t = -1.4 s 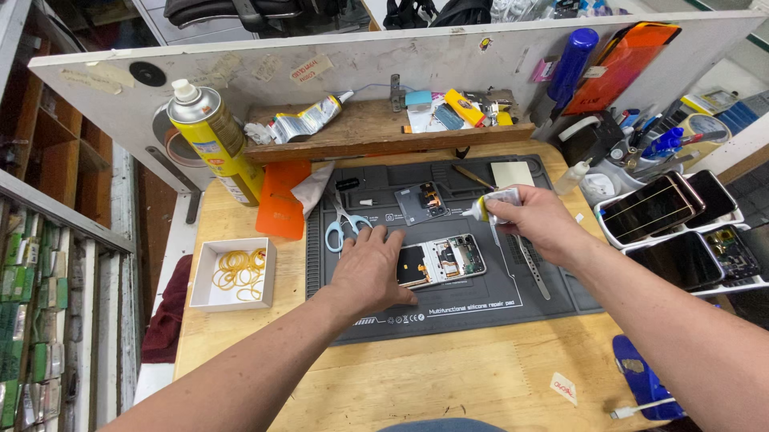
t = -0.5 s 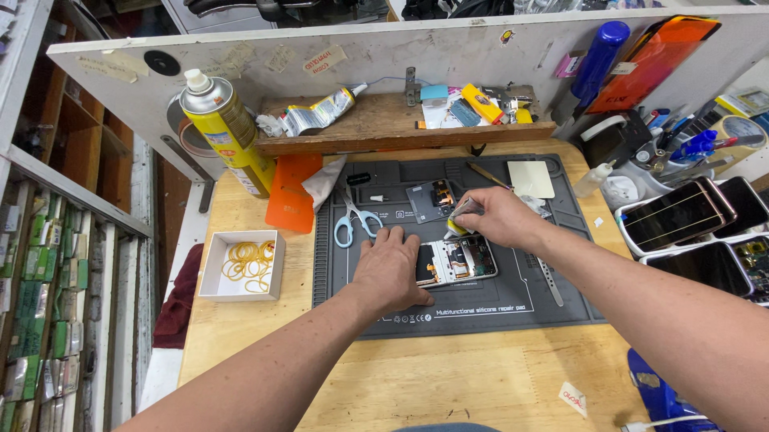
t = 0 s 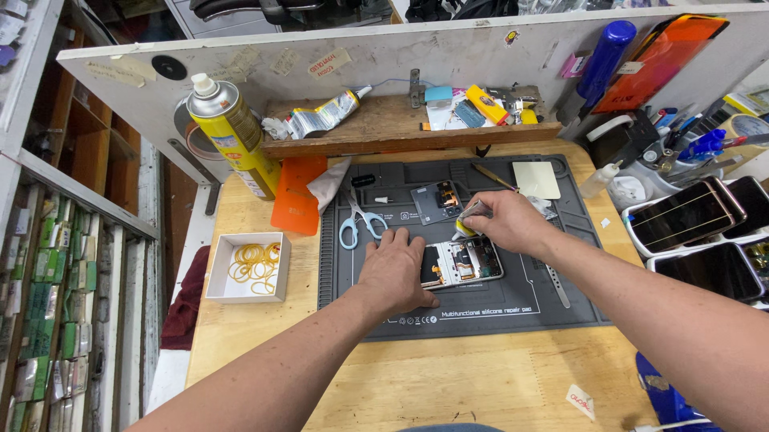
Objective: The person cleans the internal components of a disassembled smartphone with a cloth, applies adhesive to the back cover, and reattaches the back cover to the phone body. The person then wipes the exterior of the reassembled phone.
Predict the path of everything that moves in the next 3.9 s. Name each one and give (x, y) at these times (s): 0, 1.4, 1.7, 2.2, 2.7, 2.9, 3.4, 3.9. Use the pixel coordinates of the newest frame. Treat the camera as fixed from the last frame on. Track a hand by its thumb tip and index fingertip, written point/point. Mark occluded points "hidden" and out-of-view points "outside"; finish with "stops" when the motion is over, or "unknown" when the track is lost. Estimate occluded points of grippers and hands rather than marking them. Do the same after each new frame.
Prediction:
silver and yellow glue tube: (472, 216) (498, 219) (507, 218) (508, 224) (507, 234) (508, 236) (557, 201) (562, 214)
left hand: (435, 309)/(417, 256) (435, 311)/(417, 257) (436, 311)/(419, 256) (437, 304)/(418, 257) (433, 302)/(417, 256) (434, 302)/(417, 255) (435, 304)/(418, 256) (452, 220)/(448, 216)
right hand: (466, 222)/(467, 221) (493, 223)/(496, 218) (500, 221)/(504, 215) (505, 226)/(513, 223) (504, 236)/(515, 236) (505, 239)/(517, 240) (565, 191)/(559, 193) (569, 201)/(561, 205)

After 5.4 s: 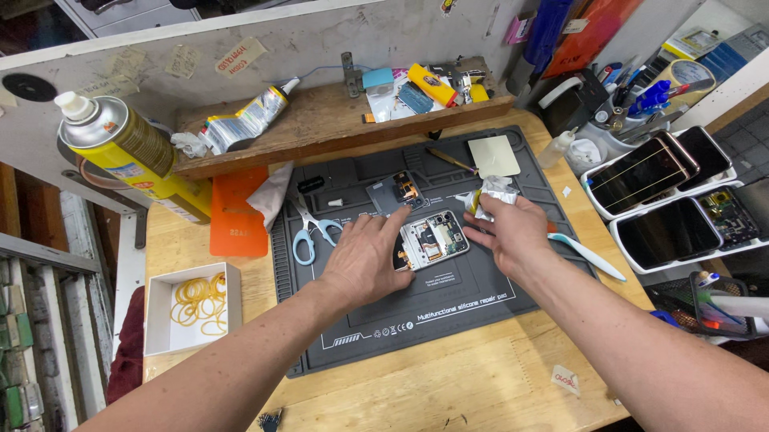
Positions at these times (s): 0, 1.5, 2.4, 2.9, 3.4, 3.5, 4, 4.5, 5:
silver and yellow glue tube: (490, 197) (490, 198) (474, 192) (469, 191) (465, 194) (465, 195) (468, 203) (472, 211) (476, 221)
left hand: (407, 275)/(401, 203) (370, 176)/(362, 163) (405, 273)/(396, 206) (405, 273)/(391, 205) (411, 274)/(385, 234) stops
right hand: (484, 198)/(483, 196) (477, 192)/(477, 194) (467, 192)/(478, 193) (463, 191)/(473, 193) (460, 197)/(473, 196) (460, 199)/(475, 193) (464, 208)/(476, 205) (468, 214)/(481, 214) (473, 224)/(488, 223)

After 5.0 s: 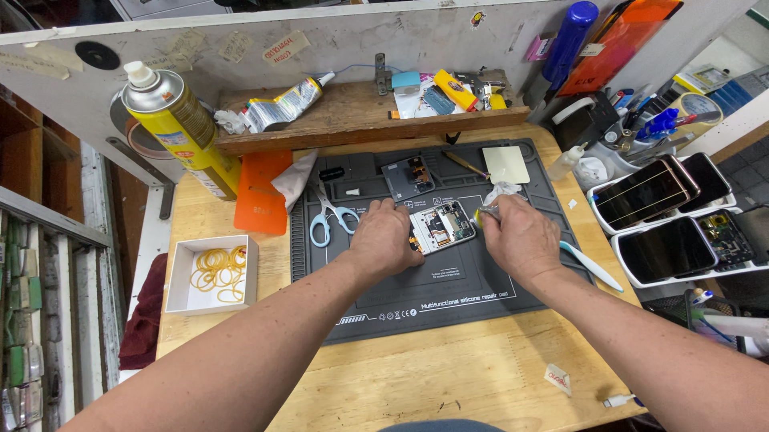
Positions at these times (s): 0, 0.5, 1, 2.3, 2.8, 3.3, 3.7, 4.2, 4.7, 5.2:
silver and yellow glue tube: (487, 215) (490, 222) (481, 207) (439, 206) (445, 215) (449, 222) (450, 226) stops
right hand: (484, 217)/(498, 217) (488, 225)/(503, 228) (472, 206)/(482, 207) (433, 208)/(441, 208) (439, 218)/(448, 216) (443, 224)/(452, 227) (443, 227)/(451, 226) (445, 230)/(453, 229) stops

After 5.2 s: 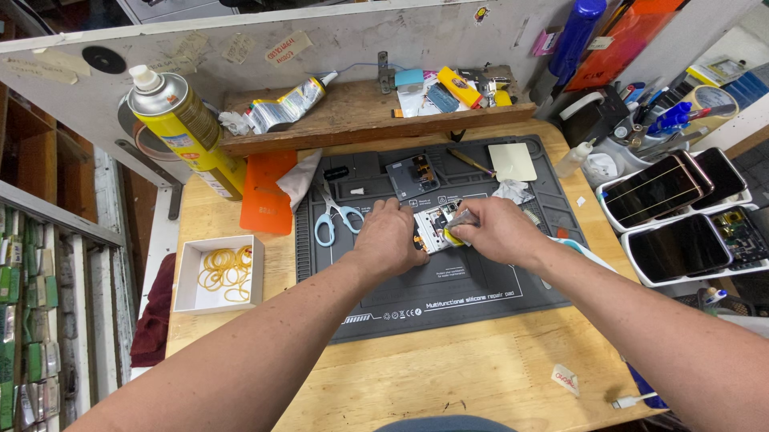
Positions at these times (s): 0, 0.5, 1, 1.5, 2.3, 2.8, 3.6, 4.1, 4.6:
silver and yellow glue tube: (460, 226) (465, 220) (475, 217) (484, 213) (498, 208) (535, 185) (433, 239) (314, 255) (317, 276)
left hand: (425, 262)/(405, 222) (425, 262)/(404, 221) (425, 263)/(405, 222) (425, 262)/(405, 223) (426, 263)/(405, 223) (432, 263)/(406, 212) (430, 233)/(430, 218) (317, 250)/(307, 234) (317, 271)/(305, 257)
right hand: (453, 232)/(458, 228) (459, 226)/(463, 222) (469, 222)/(476, 221) (479, 220)/(484, 215) (493, 214)/(497, 207) (546, 172)/(528, 179) (447, 229)/(437, 225) (503, 214)/(494, 221) (510, 225)/(494, 234)

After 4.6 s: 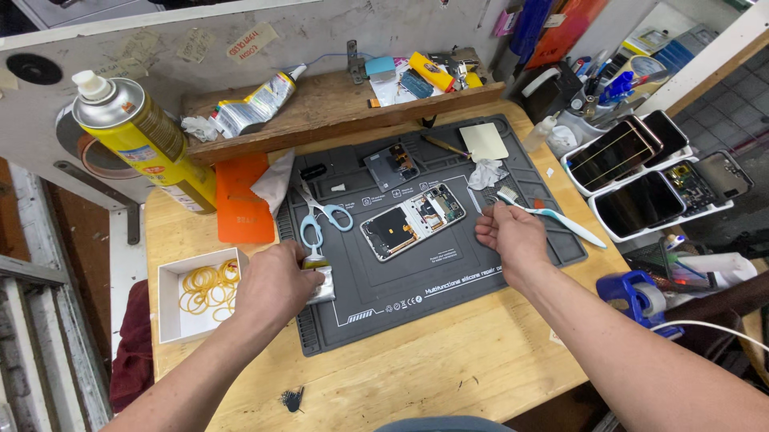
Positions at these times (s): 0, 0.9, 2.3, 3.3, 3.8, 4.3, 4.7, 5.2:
opened smartphone body: (413, 222) (439, 216) (450, 207) (485, 201) (485, 201) (438, 208) (429, 211) (408, 204)
crumpled white cloth: (487, 174) (487, 174) (487, 174) (455, 179) (433, 189) (489, 194) (477, 195) (478, 184)
left hand: (319, 274)/(303, 261) (407, 261)/(391, 186) (406, 255)/(390, 181) (455, 185)/(450, 178) (441, 186)/(439, 185) (408, 263)/(406, 176) (397, 248)/(399, 178) (401, 194)/(388, 145)
right hand: (499, 202)/(484, 213) (480, 226)/(457, 156) (477, 222)/(461, 152) (477, 172)/(478, 171) (453, 180)/(449, 181) (491, 184)/(492, 179) (478, 183)/(478, 181) (479, 169)/(480, 169)

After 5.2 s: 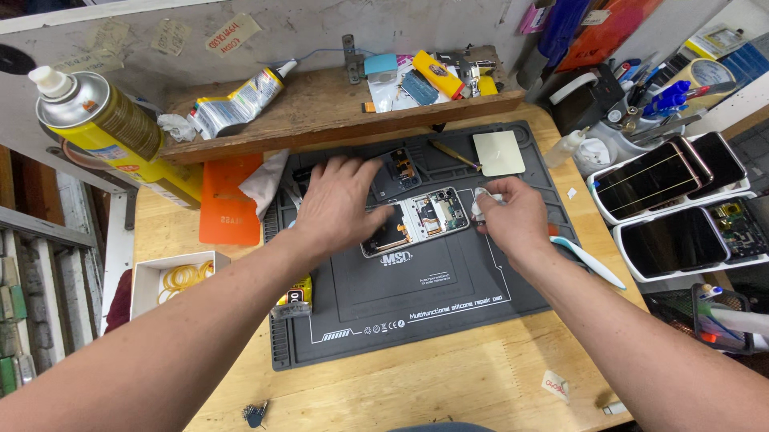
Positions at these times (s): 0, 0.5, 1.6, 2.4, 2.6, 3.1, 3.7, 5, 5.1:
opened smartphone body: (415, 222) (415, 222) (415, 222) (415, 222) (415, 222) (415, 222) (384, 222) stops
crumpled white cloth: (482, 203) (432, 255) (390, 252) (380, 198) (374, 203) (395, 200) (371, 213) (367, 222) (370, 221)
left hand: (384, 216)/(374, 160) (391, 199)/(398, 139) (369, 251)/(375, 248) (353, 272)/(333, 244) (352, 273)/(332, 245) (355, 273)/(337, 248) (353, 250)/(349, 234) (343, 227)/(344, 221) (340, 228)/(342, 222)
right hand: (478, 193)/(480, 191) (427, 249)/(427, 240) (391, 266)/(385, 252) (379, 204)/(380, 197) (372, 210)/(373, 204) (397, 194)/(393, 197) (375, 218)/(374, 211) (376, 224)/(369, 218) (375, 225)/(371, 219)

